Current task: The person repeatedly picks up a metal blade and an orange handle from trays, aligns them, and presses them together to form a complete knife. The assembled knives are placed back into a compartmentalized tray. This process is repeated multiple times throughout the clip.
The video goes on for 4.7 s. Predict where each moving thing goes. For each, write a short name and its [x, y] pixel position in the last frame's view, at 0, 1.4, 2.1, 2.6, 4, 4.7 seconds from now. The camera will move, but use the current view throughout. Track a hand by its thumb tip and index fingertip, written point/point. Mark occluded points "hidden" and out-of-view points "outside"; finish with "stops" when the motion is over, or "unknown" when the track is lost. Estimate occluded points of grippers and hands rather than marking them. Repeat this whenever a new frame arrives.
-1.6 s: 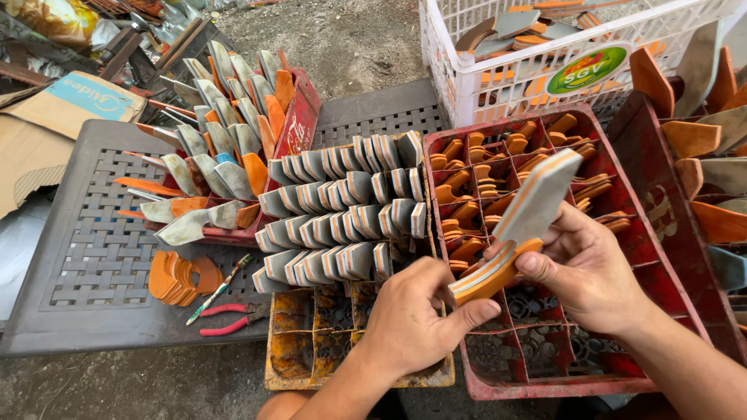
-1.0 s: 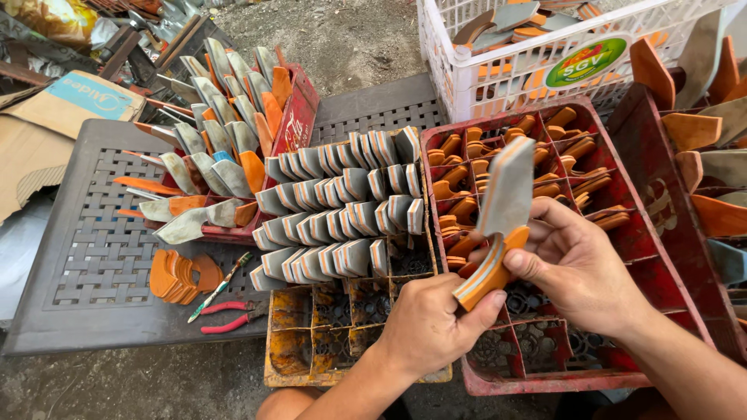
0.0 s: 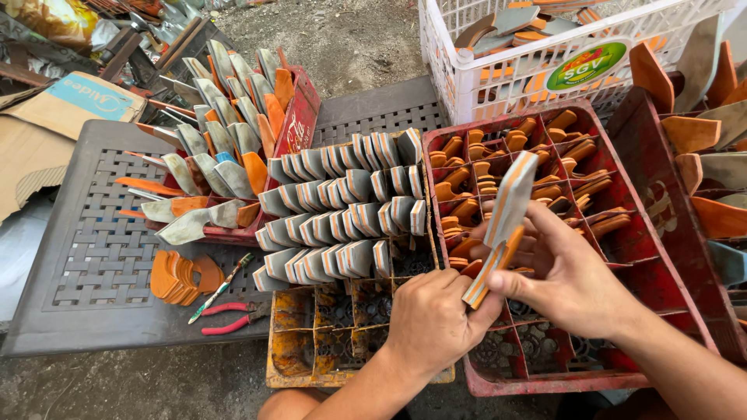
gray layered knife with orange handle: [504, 228] [647, 199] [529, 243] [519, 249] [517, 245] [516, 252]
dark brown handle piece: hidden [619, 243] [486, 258] [476, 280] [482, 277] [481, 268]
left hand: [509, 297]/[471, 299] [589, 222]/[602, 211] [504, 292]/[481, 258] [492, 307]/[469, 271] [497, 302]/[477, 265] [487, 299]/[481, 269]
right hand: [499, 277]/[497, 216] [635, 221]/[611, 195] [499, 272]/[494, 230] [493, 276]/[481, 242] [492, 269]/[484, 239] [481, 273]/[482, 247]

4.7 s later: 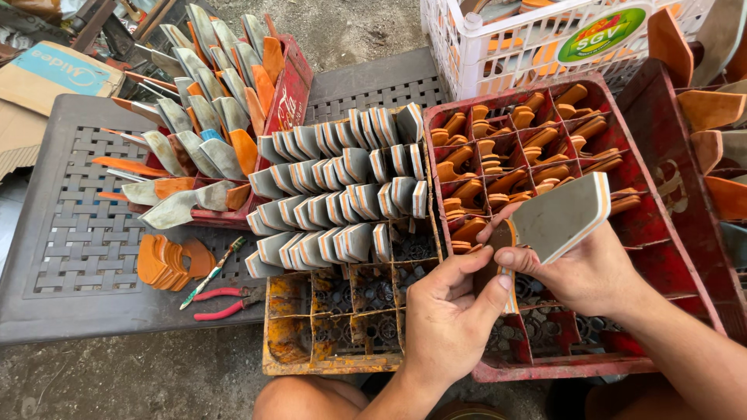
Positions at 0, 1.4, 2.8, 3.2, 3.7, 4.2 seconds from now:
gray layered knife with orange handle: [537, 233] [532, 231] [535, 307] [529, 307] [508, 241] [518, 235]
dark brown handle piece: [498, 251] [514, 277] [530, 331] [521, 329] [512, 297] [505, 270]
left hand: [505, 283]/[498, 252] [548, 333]/[538, 267] [489, 280]/[545, 341] [485, 273]/[536, 343] [523, 280]/[516, 271] [522, 281]/[523, 263]
right hand: [499, 256]/[499, 229] [557, 245]/[510, 227] [546, 286]/[540, 295] [514, 264]/[528, 281] [527, 244]/[505, 252] [509, 260]/[488, 238]

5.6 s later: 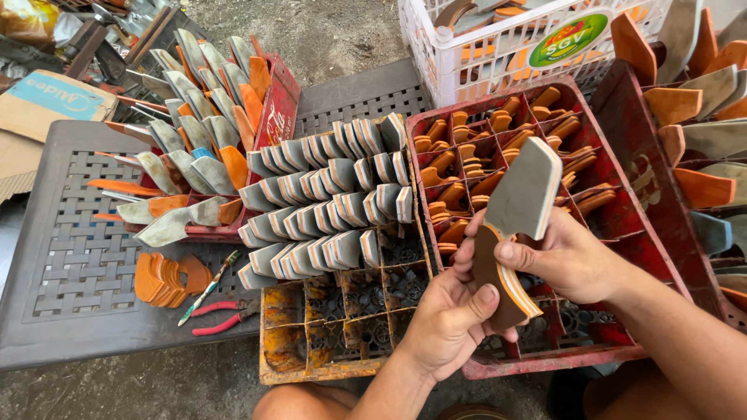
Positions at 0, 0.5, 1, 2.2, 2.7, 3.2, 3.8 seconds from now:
gray layered knife with orange handle: [511, 228] [527, 182] outside hidden hidden hidden hidden
gray layered knife blade: [370, 247] [370, 247] [370, 247] [364, 248] [437, 299] [488, 232] [471, 225]
left hand: [490, 284]/[505, 259] [498, 274]/[519, 276] [551, 325]/[545, 326] [362, 267]/[360, 234] [432, 326]/[414, 267] [495, 262]/[496, 238] [481, 245]/[488, 236]
right hand: [501, 251]/[474, 230] [550, 192]/[532, 184] outside [553, 202]/[560, 186] [470, 332]/[449, 239] [552, 222]/[546, 190] [574, 219]/[577, 210]

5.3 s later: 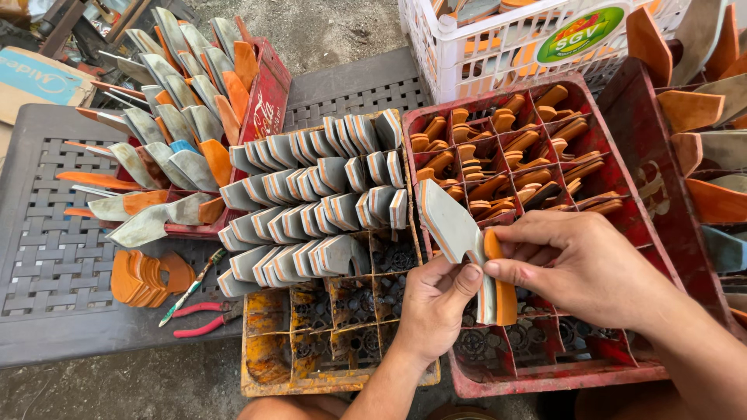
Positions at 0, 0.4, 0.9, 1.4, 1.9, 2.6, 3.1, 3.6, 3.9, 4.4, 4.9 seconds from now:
gray layered knife blade: [463, 239] [464, 241] [466, 239] [466, 239] [467, 236] [454, 230] [475, 238] [494, 207] [512, 196] [506, 194] [500, 201]
orange curved handle piece: [502, 280] [499, 282] [499, 282] [498, 283] [499, 280] [489, 268] [500, 287] [503, 262] hidden hidden hidden
left hand: [476, 269]/[489, 262] [479, 273]/[493, 260] [480, 274]/[492, 255] [482, 275]/[495, 256] [489, 275]/[500, 256] [480, 274]/[496, 249] [482, 284]/[494, 244] [496, 285]/[505, 265] [515, 301]/[492, 231] [519, 291]/[490, 231] [519, 295]/[488, 236]
right hand: [495, 269]/[490, 239] [491, 271]/[477, 234] [492, 270]/[476, 235] [491, 270]/[474, 234] [493, 263]/[486, 235] [492, 327]/[479, 218] [495, 267]/[480, 236] [509, 236]/[517, 228] [518, 227]/[529, 206] [512, 227]/[529, 224] [511, 235]/[530, 231]

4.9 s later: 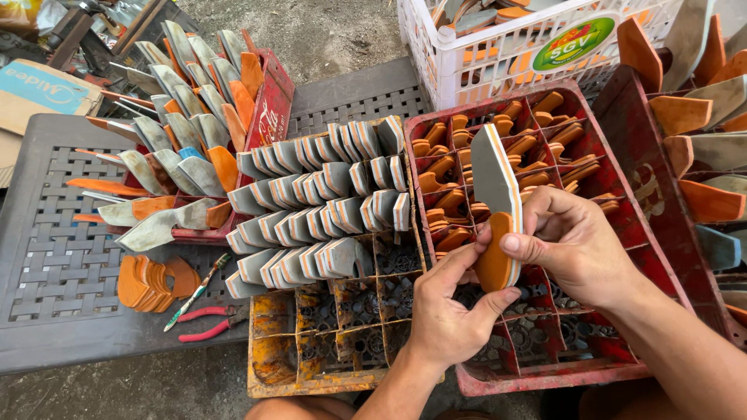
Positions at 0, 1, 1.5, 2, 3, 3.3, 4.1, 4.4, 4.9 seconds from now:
gray layered knife blade: [498, 203] [497, 201] [494, 209] [516, 223] [522, 213] [727, 116] [708, 113] [666, 131] [564, 185]
orange curved handle piece: hidden hidden hidden hidden hidden hidden hidden [568, 197] [520, 221]
left hand: [518, 292]/[487, 237] [507, 282]/[466, 235] [495, 267]/[491, 258] [491, 281]/[472, 264] [505, 273]/[484, 245] [535, 248]/[526, 236] [571, 226]/[561, 221] [546, 196]/[537, 186] [521, 201]/[500, 174]
right hand: [509, 236]/[527, 232] [512, 224]/[502, 199] [505, 224]/[495, 202] [503, 239]/[484, 205] [510, 223]/[500, 206] [668, 131]/[665, 105] [666, 129]/[665, 101] [639, 166]/[612, 154] [536, 221]/[520, 199]

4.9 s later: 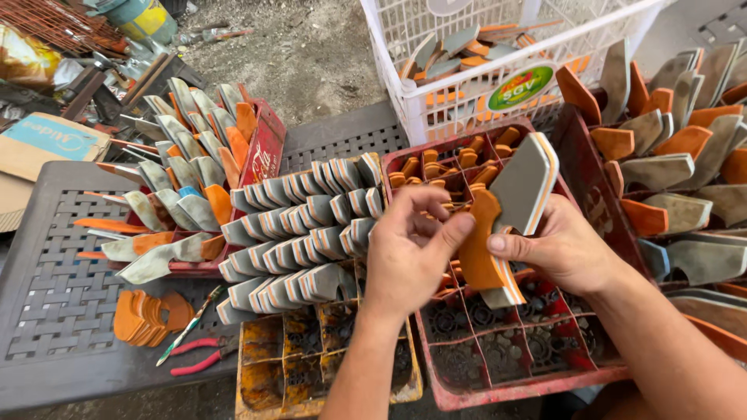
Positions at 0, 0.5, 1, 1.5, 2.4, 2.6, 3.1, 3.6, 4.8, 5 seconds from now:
gray layered knife blade: [515, 210] [532, 190] [526, 195] [526, 184] [524, 187] [525, 191] [532, 181] [515, 179] [482, 197] [463, 194]
orange curved handle piece: hidden hidden hidden hidden hidden hidden hidden hidden [494, 232] [470, 221]
orange curved handle piece: [479, 243] [471, 212] [483, 217] [485, 212] [486, 212] [486, 213] [500, 231] [499, 226] [477, 223] [451, 220]
left hand: [474, 225]/[457, 202] [483, 234]/[464, 207] [494, 232]/[478, 212] [496, 230]/[481, 210] [498, 232]/[484, 212] [496, 234]/[483, 216] [493, 239]/[497, 233] [496, 250]/[497, 222] [500, 255]/[496, 225] [469, 238]/[484, 213]
right hand: [493, 242]/[481, 223] [508, 206]/[504, 180] [500, 212]/[496, 183] [497, 206]/[491, 191] [492, 206]/[487, 193] [491, 209]/[488, 196] [513, 207]/[496, 181] [507, 206]/[493, 194] [494, 197]/[499, 204] [486, 260]/[475, 211]

